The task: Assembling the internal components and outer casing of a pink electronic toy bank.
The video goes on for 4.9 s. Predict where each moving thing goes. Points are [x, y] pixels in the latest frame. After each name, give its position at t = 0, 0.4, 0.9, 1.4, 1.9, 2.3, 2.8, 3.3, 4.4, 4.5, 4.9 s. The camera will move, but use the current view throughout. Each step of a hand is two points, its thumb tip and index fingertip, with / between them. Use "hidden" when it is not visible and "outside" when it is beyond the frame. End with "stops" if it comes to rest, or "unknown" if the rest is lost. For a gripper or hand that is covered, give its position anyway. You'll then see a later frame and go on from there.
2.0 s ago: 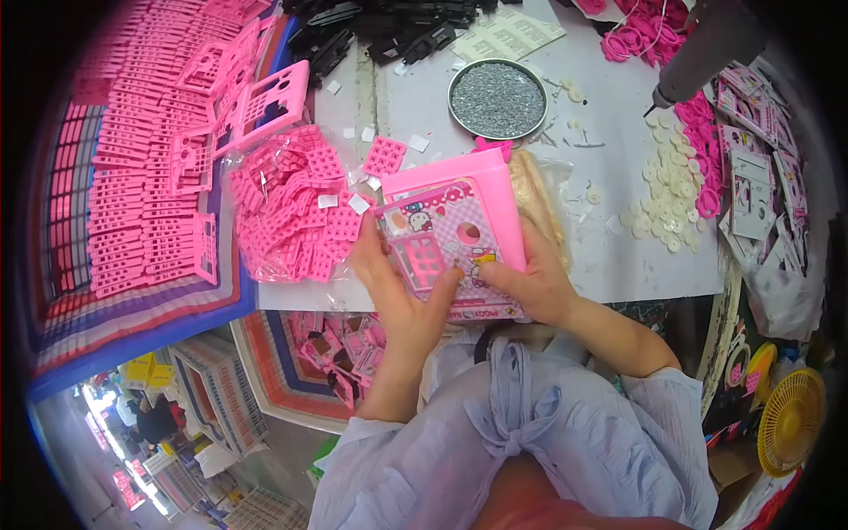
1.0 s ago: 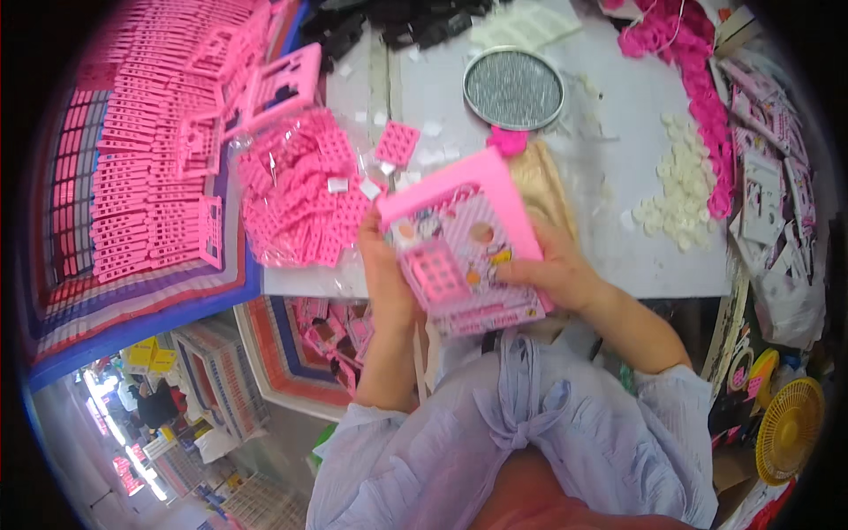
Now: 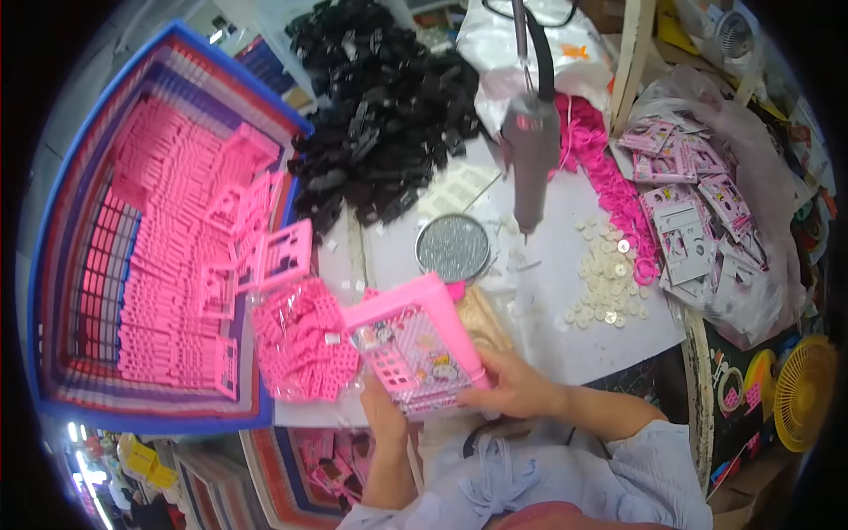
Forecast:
pink toy bank front panel: [415, 346] [425, 340] [352, 373] [372, 381] [402, 375] [460, 347] [472, 377] [471, 335] [464, 343] stops
magenta plastic knob: [454, 290] [454, 290] [454, 290] [472, 336] [470, 348] hidden hidden hidden [479, 345] stops
left hand: [365, 375]/[382, 354] [371, 362]/[390, 356] [291, 367]/[310, 349] [301, 377]/[322, 359] [335, 371]/[362, 364] [352, 347]/[375, 331] [426, 350]/[428, 334] [434, 354]/[434, 340] [469, 388]/[468, 357] stops
right hand: [460, 397]/[446, 362] [465, 385]/[450, 350] [451, 379]/[431, 346] [488, 359]/[481, 349] [482, 365]/[473, 346] [486, 372]/[468, 350] [502, 351]/[487, 338] [494, 308]/[483, 286] [514, 336]/[496, 314] [548, 268]/[541, 251] [519, 243]/[525, 232]

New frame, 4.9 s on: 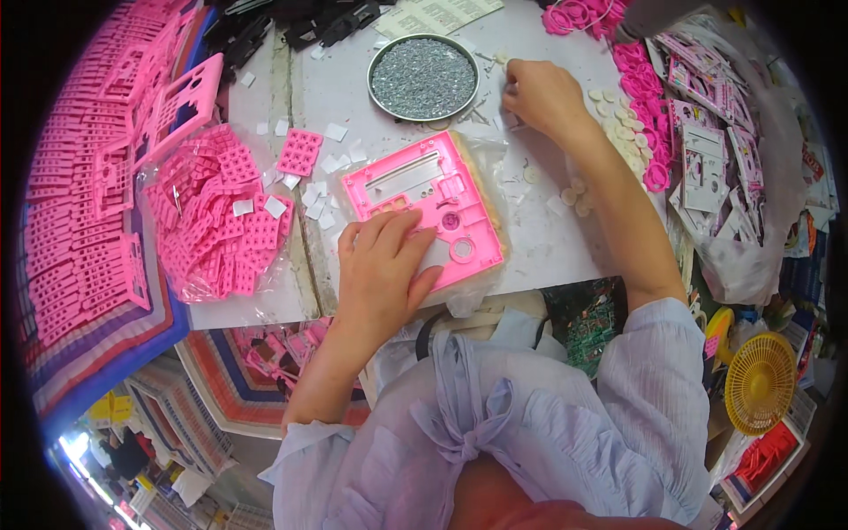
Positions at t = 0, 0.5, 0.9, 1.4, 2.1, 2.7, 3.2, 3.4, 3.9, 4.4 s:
grey electric screwdriver: [649, 16] [649, 16] [649, 16] [649, 16] [649, 16] [531, 37] [596, 242] [586, 240] [576, 185] [535, 173]
left hand: [430, 272]/[431, 235] [442, 236]/[439, 232] [445, 249]/[441, 249] [440, 263]/[437, 224] [430, 225]/[424, 191] [419, 80]/[406, 89] [463, 252]/[457, 248] [464, 255]/[456, 249] [457, 253]/[451, 232] [450, 246]/[452, 227]
right hand: [506, 90]/[515, 79] [481, 183]/[467, 161] [457, 240]/[459, 231] [460, 217]/[462, 207] [459, 209]/[463, 190] outside [541, 293]/[536, 215] [528, 290]/[527, 213] [472, 215]/[481, 183] [453, 220]/[447, 185]

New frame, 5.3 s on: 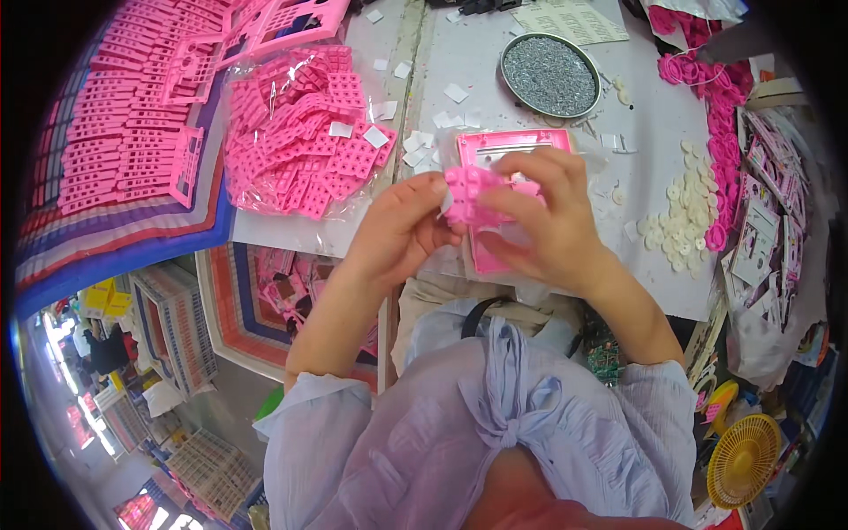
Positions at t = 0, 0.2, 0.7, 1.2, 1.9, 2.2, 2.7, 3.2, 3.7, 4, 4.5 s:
pink button keypad: [473, 195] [482, 226] [492, 200] [498, 198] stops
small white paper square: [447, 201] [459, 256] [434, 243] [434, 243] hidden hidden hidden hidden hidden hidden hidden
left hand: [436, 179]/[459, 184] [454, 238]/[459, 234] [412, 250]/[411, 223] [409, 222]/[407, 192] [434, 235]/[432, 207] [468, 208]/[480, 175] [484, 249]/[504, 176] [486, 249]/[507, 180] unknown
right hand: [505, 220]/[492, 191] [500, 238]/[489, 217] [496, 202]/[497, 184] [507, 192]/[501, 159] [474, 271]/[472, 187] [534, 296]/[553, 243] [595, 373]/[589, 371] [603, 322]/[601, 319] [602, 314]/[602, 313] [619, 316]/[612, 309] [605, 310]/[606, 307]

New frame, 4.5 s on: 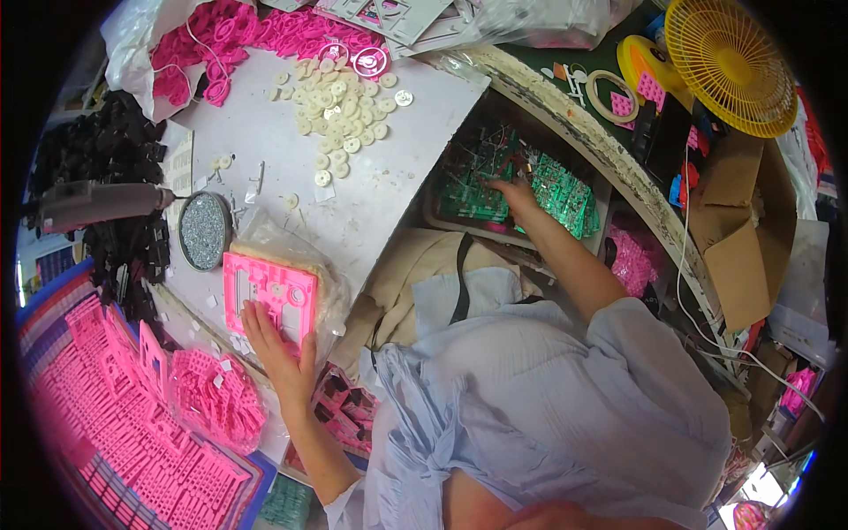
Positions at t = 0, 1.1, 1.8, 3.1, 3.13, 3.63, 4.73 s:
stack of wired green circuit boards: [476, 179] [494, 173] [474, 177] [500, 190] [498, 189] [517, 203] [191, 239]
right hand: [488, 182]/[491, 176] [524, 184]/[512, 179] [498, 175]/[502, 168] [548, 209]/[524, 183] [548, 213]/[522, 186] [562, 225]/[535, 192] [213, 271]/[194, 229]

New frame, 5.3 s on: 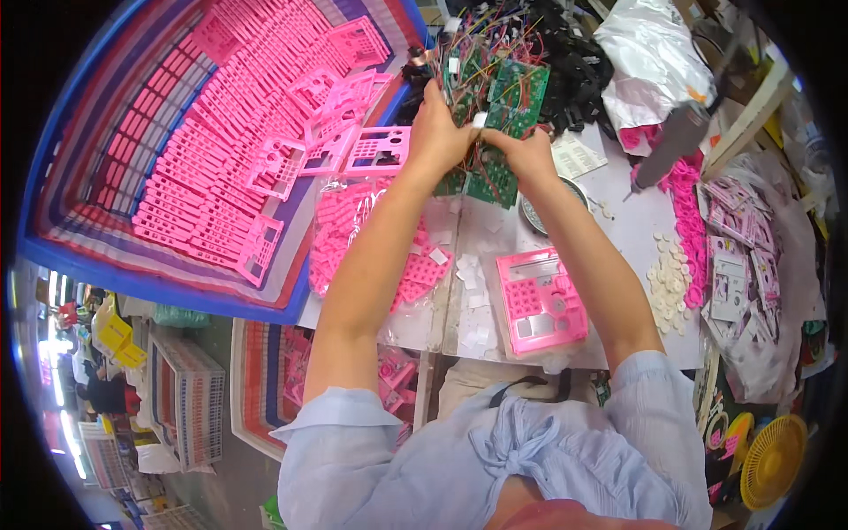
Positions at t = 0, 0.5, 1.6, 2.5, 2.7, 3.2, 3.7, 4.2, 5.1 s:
stack of wired green circuit boards: [490, 126] [448, 132] [466, 134] stops
stack of wired green circuit boards: hidden hidden [638, 398] [601, 380] [605, 383] [602, 376] [603, 375] [614, 396] [620, 412]
left hand: [478, 129]/[441, 85] [434, 108]/[428, 82] [476, 312]/[480, 276] [531, 365]/[547, 350] [533, 364]/[546, 350] [530, 361]/[540, 349] [528, 362]/[539, 350] [527, 374]/[546, 360] [636, 418]/[638, 406]
right hand: [483, 132]/[489, 122] [455, 147]/[457, 156] [678, 404]/[669, 397] [595, 400]/[599, 398] [600, 399]/[604, 397] [592, 390]/[601, 391] [605, 384]/[603, 385] [623, 407]/[620, 402] [620, 428]/[617, 413]

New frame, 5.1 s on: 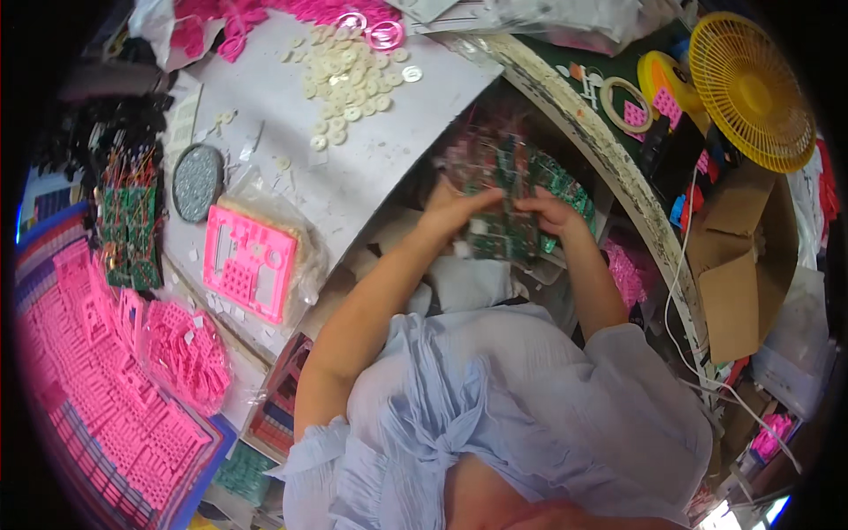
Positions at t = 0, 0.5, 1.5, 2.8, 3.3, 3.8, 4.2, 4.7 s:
stack of wired green circuit boards: [494, 192] [438, 180] [467, 182] [510, 197] [196, 196] [123, 216] [134, 208] [146, 218]
left hand: [498, 193]/[492, 175] [419, 170]/[435, 167] [440, 188]/[443, 177] [488, 245]/[444, 183] [186, 247]/[149, 216] [105, 239]/[81, 226] [111, 215]/[87, 212] [119, 229]/[109, 215]
right hand: [517, 201]/[501, 188] [512, 187]/[516, 173] [541, 182]/[536, 180] [558, 239]/[559, 153] [211, 224]/[193, 162] [120, 237]/[123, 219] [119, 219]/[128, 208] [137, 236]/[145, 232]

